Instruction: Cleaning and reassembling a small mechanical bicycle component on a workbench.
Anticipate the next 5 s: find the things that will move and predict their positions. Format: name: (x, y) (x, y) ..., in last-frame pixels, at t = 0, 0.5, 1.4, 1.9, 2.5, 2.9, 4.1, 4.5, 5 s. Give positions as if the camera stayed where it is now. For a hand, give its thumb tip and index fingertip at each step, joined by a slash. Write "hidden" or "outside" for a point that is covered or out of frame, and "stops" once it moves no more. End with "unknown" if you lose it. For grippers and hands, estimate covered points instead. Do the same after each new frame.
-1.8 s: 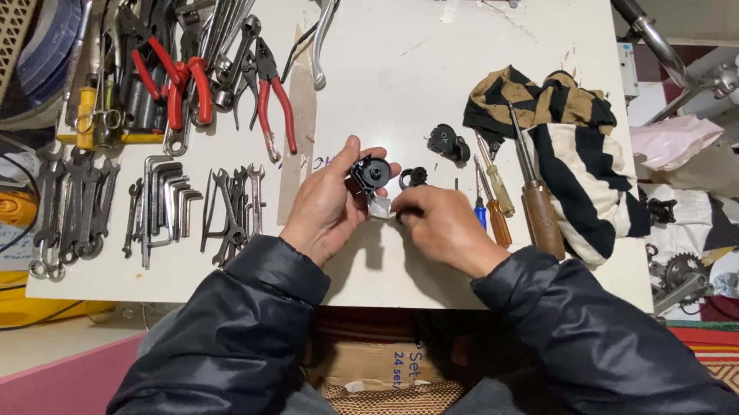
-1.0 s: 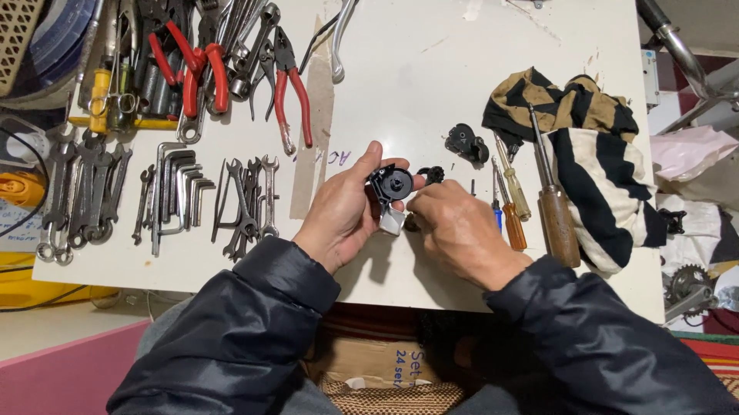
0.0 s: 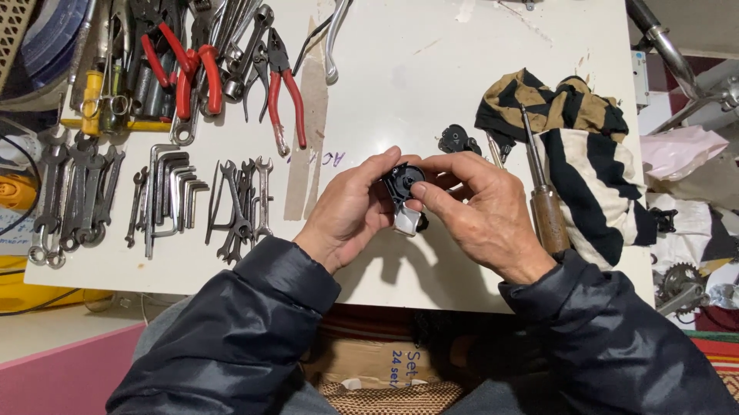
black round shifter mechanism: (404, 181) (408, 180) (410, 180) (419, 182) (418, 181) (418, 178) (419, 177) (419, 177) (442, 172)
silver thumb lever with round housing: (405, 218) (410, 216) (414, 215) (413, 212) (405, 198) (405, 196) (406, 193) (406, 195) (415, 187)
left hand: (395, 147)/(421, 162) (401, 147)/(423, 160) (403, 153)/(415, 151) (417, 163)/(420, 154) (407, 158)/(416, 155) (406, 161)/(413, 149) (412, 162)/(414, 157) (409, 160)/(411, 156) (400, 158)/(410, 156)
right hand: (418, 187)/(420, 165) (422, 185)/(426, 161) (415, 193)/(408, 190) (423, 200)/(410, 192) (413, 203)/(413, 189) (415, 198)/(418, 191) (416, 194)/(424, 186) (420, 191)/(429, 185) (451, 175)/(448, 173)

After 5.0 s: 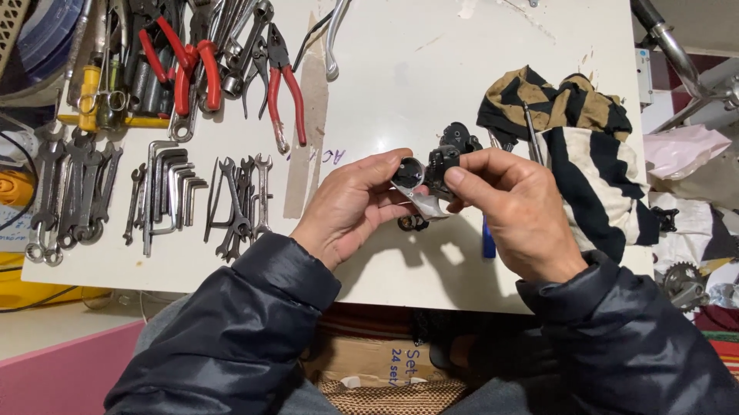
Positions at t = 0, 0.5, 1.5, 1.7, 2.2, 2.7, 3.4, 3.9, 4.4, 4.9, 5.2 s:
black round shifter mechanism: (442, 171) (447, 170) (455, 165) (457, 163) (459, 165) (457, 170) (451, 179) (445, 185) stops
silver thumb lever with round housing: (415, 186) (416, 186) (377, 196) (376, 179) (358, 189) (341, 185) (329, 188) (315, 192) stops
left hand: (399, 156)/(410, 154) (395, 159)/(413, 150) (410, 169)/(382, 158) (402, 166)/(373, 151) (352, 156)/(355, 158) (330, 159)/(335, 157) (391, 149)/(394, 132) (430, 193)/(436, 162) (429, 190)/(432, 163) stops
right hand: (451, 174)/(448, 171) (458, 166)/(452, 170) (462, 165)/(455, 170) (463, 165)/(456, 170) (473, 161)/(464, 168) (480, 167)/(469, 179) (480, 180)/(462, 186) (466, 193)/(454, 191) (464, 187)/(452, 186) stops

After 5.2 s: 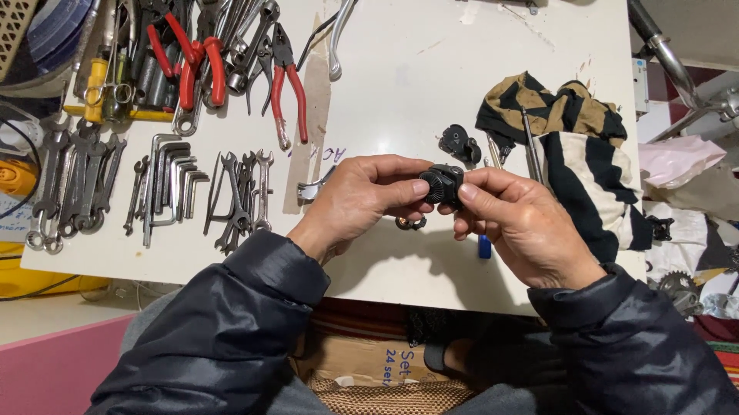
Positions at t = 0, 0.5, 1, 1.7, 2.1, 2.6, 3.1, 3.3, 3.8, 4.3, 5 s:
black round shifter mechanism: (442, 184) (443, 184) (443, 185) (440, 186) (443, 182) (432, 179) (400, 166) (412, 165) (451, 177) (432, 182) (442, 193)
black and white striped cloth: (596, 191) (596, 191) (596, 191) (596, 191) (596, 191) (596, 191) (588, 190) (583, 193) (710, 168) (488, 204) (473, 201)
left hand: (428, 187)/(430, 168) (428, 185)/(430, 168) (428, 183)/(430, 170) (418, 171)/(430, 167) (425, 179)/(435, 164) (419, 173)/(424, 158) (401, 156)/(405, 143) (417, 169)/(415, 142) (455, 199)/(454, 151) (470, 218)/(483, 192) (461, 219)/(468, 207)
right hand: (463, 187)/(449, 188) (463, 186)/(448, 189) (463, 185)/(448, 188) (459, 183)/(446, 192) (461, 180)/(442, 182) (452, 183)/(438, 181) (575, 170)/(609, 159) (572, 205)/(599, 185) outside (479, 224)/(501, 163) (482, 214)/(482, 165)

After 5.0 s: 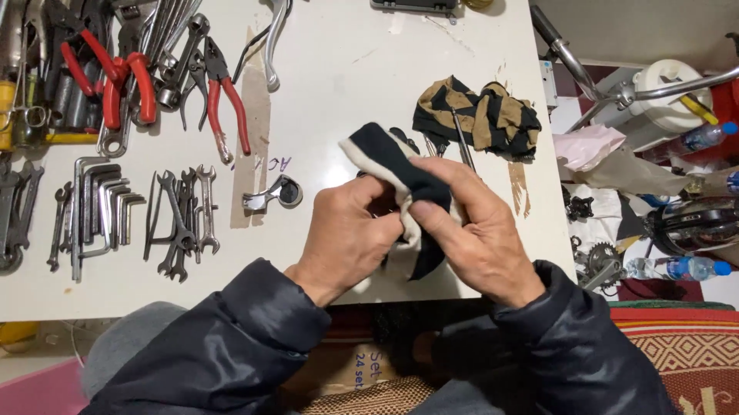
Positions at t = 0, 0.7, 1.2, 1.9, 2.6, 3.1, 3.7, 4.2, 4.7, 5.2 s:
black round shifter mechanism: (382, 191) (392, 202) (394, 203) (395, 204) hidden hidden hidden hidden hidden (398, 162)
black and white striped cloth: (406, 194) (420, 200) (421, 205) (427, 196) (418, 199) (413, 197) (406, 194) (412, 194) (414, 195) (456, 181)
left hand: (402, 214)/(408, 202) (415, 209)/(424, 181) (413, 210)/(425, 183) (413, 213)/(428, 185) (391, 182)/(413, 165) (393, 184)/(406, 173) (393, 197)/(398, 172) (396, 193)/(399, 167) (396, 196)/(399, 173) (385, 170)/(392, 151)
right hand: (418, 206)/(414, 162) (424, 190)/(431, 158) (430, 178)/(434, 171) (426, 181)/(439, 168) (434, 206)/(438, 159) (425, 207)/(428, 162) (414, 206)/(421, 170) (426, 206)/(428, 167) (435, 212)/(432, 171) (481, 169)/(489, 141)

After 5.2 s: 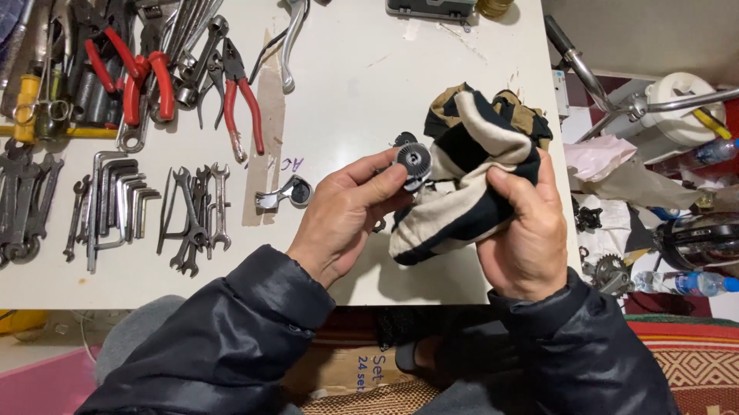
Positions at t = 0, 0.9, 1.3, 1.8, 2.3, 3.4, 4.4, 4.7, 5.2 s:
black round shifter mechanism: (413, 164) (427, 192) (418, 182) (417, 184) (416, 186) (412, 181) (418, 193) (407, 168) (414, 175)
black and white striped cloth: (471, 184) (453, 204) (452, 190) (434, 200) (437, 194) (456, 193) (450, 208) (467, 189) (432, 204)
left hand: (400, 171)/(407, 153) (417, 183)/(418, 190) (408, 173)/(396, 187) (413, 183)/(426, 163) (408, 179)/(413, 158) (406, 181)/(399, 174) (417, 194)/(426, 163) (409, 188)/(408, 145) (417, 204)/(426, 171)
right hand: (496, 173)/(505, 146) (456, 190)/(464, 171) (464, 188)/(471, 172) (449, 205)/(454, 170) (453, 201)/(462, 157) (476, 187)/(479, 158) (452, 190)/(464, 161) (485, 167)/(489, 135) (429, 193)/(436, 167)

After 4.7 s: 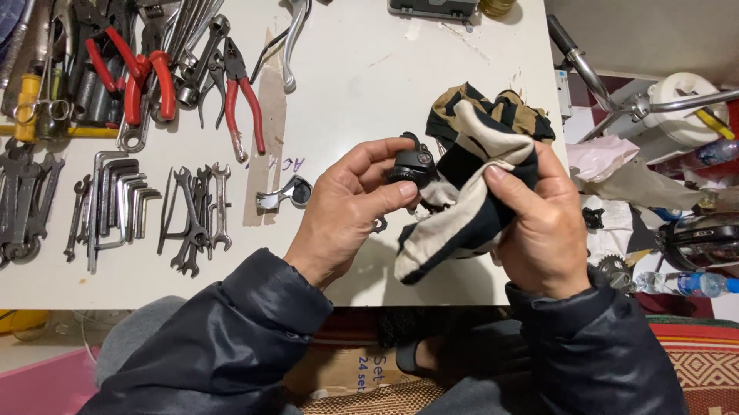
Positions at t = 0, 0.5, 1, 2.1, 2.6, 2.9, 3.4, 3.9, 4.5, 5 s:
black round shifter mechanism: (411, 168) (417, 176) (424, 184) (416, 175) (412, 181) (406, 187) (423, 196) (413, 191) (409, 183) (408, 182)
black and white striped cloth: (471, 190) (436, 205) (461, 204) (463, 206) (456, 201) (440, 209) (453, 227) (444, 217) (438, 229) (447, 232)
left hand: (413, 189)/(412, 145) (420, 205)/(431, 172) (432, 202)/(432, 161) (418, 188)/(419, 151) (425, 197)/(424, 154) (425, 197)/(428, 157) (429, 209)/(440, 182) (422, 201)/(426, 170) (394, 171)/(416, 153) (382, 151)/(425, 159)
right hand: (490, 168)/(494, 136) (433, 194)/(440, 168) (476, 171)/(467, 130) (491, 169)/(479, 131) (472, 184)/(468, 147) (436, 200)/(446, 175) (450, 190)/(436, 154) (455, 187)/(457, 161) (435, 199)/(433, 172) (458, 189)/(460, 183)

